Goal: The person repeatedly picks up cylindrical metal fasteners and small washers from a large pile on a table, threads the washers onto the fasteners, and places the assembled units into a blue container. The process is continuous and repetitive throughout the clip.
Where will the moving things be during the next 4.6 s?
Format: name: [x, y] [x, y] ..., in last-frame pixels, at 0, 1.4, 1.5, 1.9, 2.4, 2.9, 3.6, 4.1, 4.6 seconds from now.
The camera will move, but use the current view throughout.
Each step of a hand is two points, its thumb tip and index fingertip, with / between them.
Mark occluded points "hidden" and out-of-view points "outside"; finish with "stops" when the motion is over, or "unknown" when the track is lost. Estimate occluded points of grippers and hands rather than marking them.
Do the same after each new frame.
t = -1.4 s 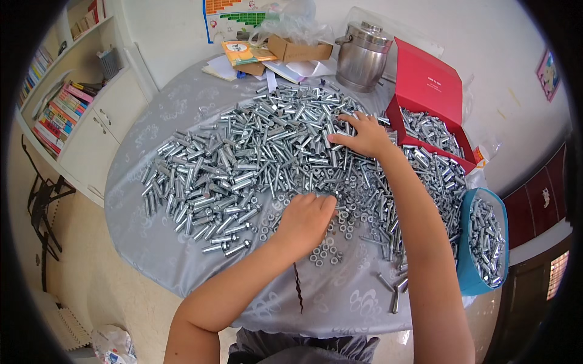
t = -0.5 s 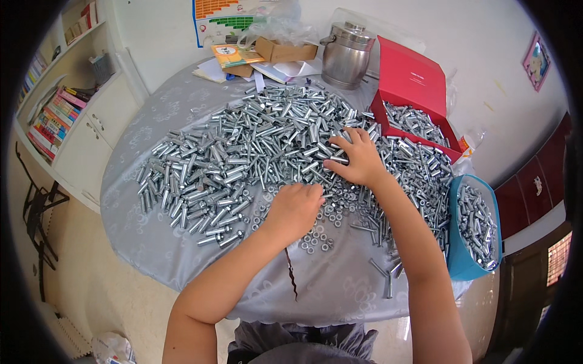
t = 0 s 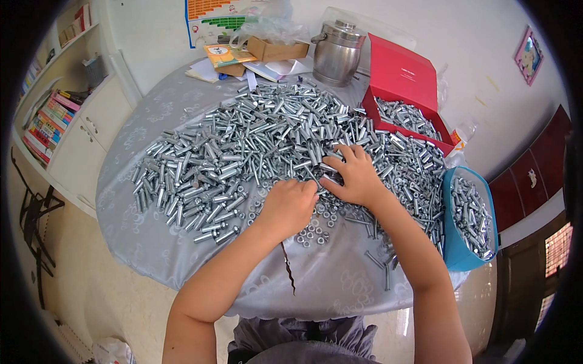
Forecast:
threaded steel bolt: [318, 192] [331, 208] [336, 211] [339, 214] [345, 222] [341, 240] [334, 250] [339, 244] hidden
steel anchor sleeve: hidden [361, 223] [361, 223] [360, 222] [363, 224] [352, 241] [338, 249] [343, 242] [307, 206]
handful of steel sleeves: [330, 170] [353, 204] stops
left hand: [316, 197]/[310, 194] [326, 213]/[327, 206] [329, 215]/[330, 207] [334, 219]/[335, 210] [340, 226]/[340, 218] [355, 250]/[346, 231] [351, 255]/[342, 237] [356, 247]/[356, 236] [328, 194]/[325, 206]
right hand: [327, 182]/[329, 162] [357, 233]/[357, 212] [359, 232]/[363, 210] [357, 235]/[355, 206] [360, 234]/[359, 218] [350, 250]/[351, 234] [348, 255]/[343, 238] [350, 247]/[353, 224] [381, 221]/[385, 213]

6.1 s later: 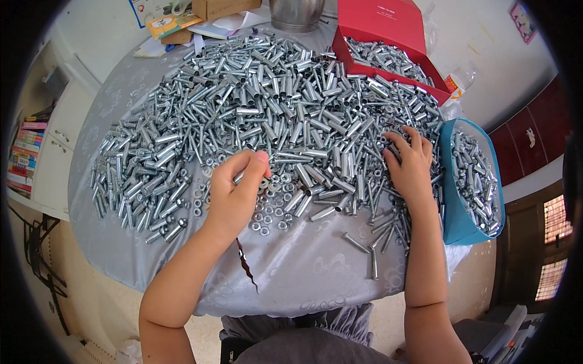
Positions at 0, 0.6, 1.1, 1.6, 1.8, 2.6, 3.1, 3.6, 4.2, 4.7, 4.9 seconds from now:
threaded steel bolt: hidden hidden [322, 212] [321, 219] [320, 221] [316, 218] hidden hidden hidden hidden [184, 125]
steel anchor sleeve: [240, 177] [253, 181] [298, 217] [299, 228] [299, 228] [296, 224] [300, 222] [298, 227] [292, 233] [201, 167] [198, 163]
flat steel washer: hidden hidden [341, 211] [332, 216] [330, 221] [321, 216] [320, 218] [317, 225] [312, 233] hidden hidden
left hand: [262, 157]/[264, 180] [277, 165]/[275, 183] [314, 221]/[309, 213] [325, 233]/[319, 223] [324, 234]/[318, 224] [326, 234]/[317, 221] [328, 230]/[324, 218] [331, 246]/[321, 228] [322, 245]/[310, 240] [227, 151]/[233, 162] [171, 121]/[185, 132]
right hand: [390, 153]/[390, 137] [397, 148]/[397, 142] [347, 214]/[346, 202] [338, 216]/[335, 206] [335, 223]/[332, 212] [329, 221]/[324, 211] [325, 224]/[322, 214] [322, 230]/[322, 219] [328, 232]/[322, 229] [387, 176]/[377, 175] [355, 182]/[350, 179]

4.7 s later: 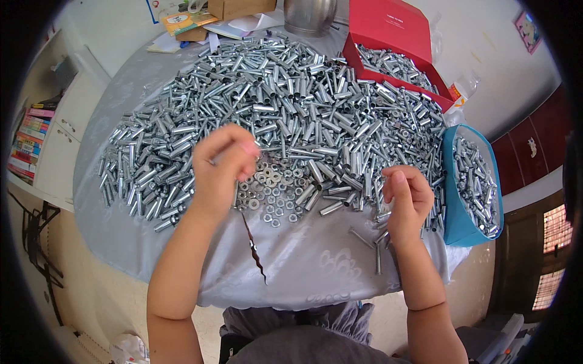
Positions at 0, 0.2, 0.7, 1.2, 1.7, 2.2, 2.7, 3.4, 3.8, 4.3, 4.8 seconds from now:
steel anchor sleeve: [221, 157] [218, 152] [212, 142] [206, 132] [209, 133] [215, 132] [263, 160] [298, 202] [279, 178] [283, 180] [291, 195]
small lock washer: hidden hidden hidden hidden hidden hidden [327, 185] [330, 209] [308, 241] [308, 244] [326, 200]
left hand: [247, 142]/[252, 154] [194, 111]/[207, 122] [213, 108]/[221, 121] [225, 113]/[231, 126] [230, 112]/[236, 125] [234, 114]/[240, 126] [287, 150]/[288, 166] [325, 200]/[321, 210] [307, 169]/[304, 184] [309, 168]/[304, 180] [322, 193]/[319, 206]
right hand: [394, 173]/[384, 173] [364, 179]/[359, 176] [294, 182]/[283, 177] [272, 181]/[259, 177] [266, 182]/[256, 172] [264, 181]/[258, 171] [339, 189]/[340, 174] [335, 212]/[339, 200] [336, 216]/[335, 205] [319, 249]/[319, 238] [331, 208]/[330, 200]

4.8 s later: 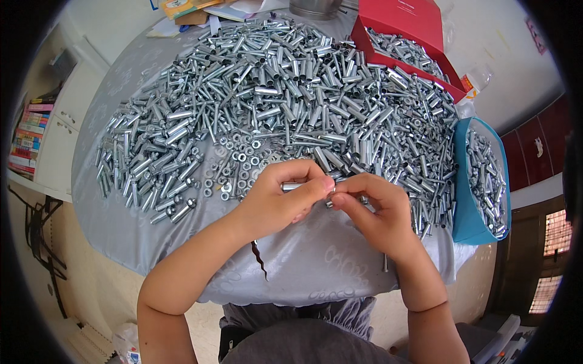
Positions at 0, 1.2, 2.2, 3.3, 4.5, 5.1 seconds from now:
steel anchor sleeve: [294, 187] [278, 165] [229, 130] hidden [239, 129] [239, 129]
left hand: [329, 185]/[325, 199] [315, 165]/[316, 174] [265, 112]/[262, 130] unknown
right hand: [338, 201]/[337, 192] [334, 199]/[336, 189] [271, 250]/[264, 235] [276, 241]/[268, 228] [271, 250]/[263, 228] [270, 247]/[260, 236]

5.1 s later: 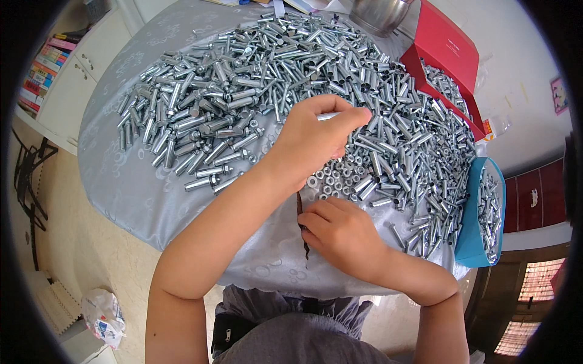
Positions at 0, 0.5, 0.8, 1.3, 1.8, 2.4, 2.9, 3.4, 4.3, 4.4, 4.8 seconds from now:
steel anchor sleeve: [329, 116] [328, 114] [327, 113] [327, 114] [325, 113] [328, 115] [333, 126] [347, 159] [365, 195] [361, 191] [338, 141]
left hand: [366, 115]/[357, 126] [365, 112]/[357, 124] [365, 109]/[356, 121] [365, 112]/[355, 123] [362, 109]/[353, 121] [365, 114]/[355, 125] [369, 126]/[358, 138] [379, 166]/[371, 176] [392, 204]/[383, 209] [386, 202]/[378, 207] [347, 128]/[346, 144]
right hand: [311, 235]/[306, 223] [349, 189]/[350, 177] [303, 286]/[284, 244] [321, 290]/[305, 238] [304, 263]/[310, 204] [330, 297]/[332, 246] [353, 301]/[356, 266] [377, 216]/[390, 189] [381, 213]/[391, 201] [382, 210]/[393, 198] [361, 222]/[358, 206]

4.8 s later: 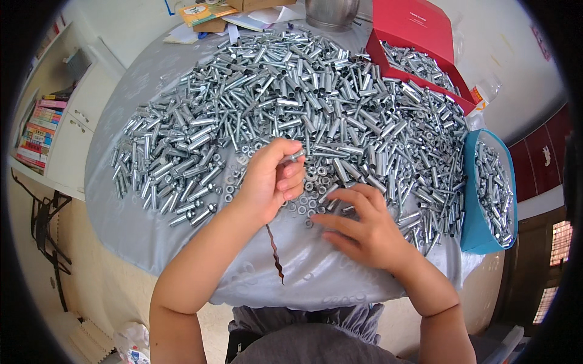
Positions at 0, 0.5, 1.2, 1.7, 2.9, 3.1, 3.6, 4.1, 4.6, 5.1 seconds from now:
threaded steel bolt: [300, 154] [327, 184] hidden hidden hidden hidden hidden hidden hidden hidden
steel anchor sleeve: [287, 159] [316, 184] [315, 193] [325, 212] [329, 228] [329, 227] [327, 222] [328, 223] stops
steel hex nut: [309, 224] [315, 229] [350, 205] [357, 209] [365, 230] [365, 227] [361, 225] [363, 222] [363, 228] [363, 231]
left hand: [294, 143]/[295, 160] [327, 170]/[324, 183] [343, 193]/[341, 204] [354, 206]/[344, 218] [360, 227]/[344, 234] [360, 228]/[345, 236] [358, 221]/[334, 231] [361, 224]/[331, 231] stops
right hand: [335, 233]/[325, 219] [328, 235]/[319, 222] [347, 216]/[355, 197] [355, 212]/[355, 210] [362, 235]/[353, 259] [363, 225]/[353, 258] [350, 237]/[357, 249] [356, 224]/[368, 234] [354, 223]/[365, 234] [359, 220]/[373, 232]

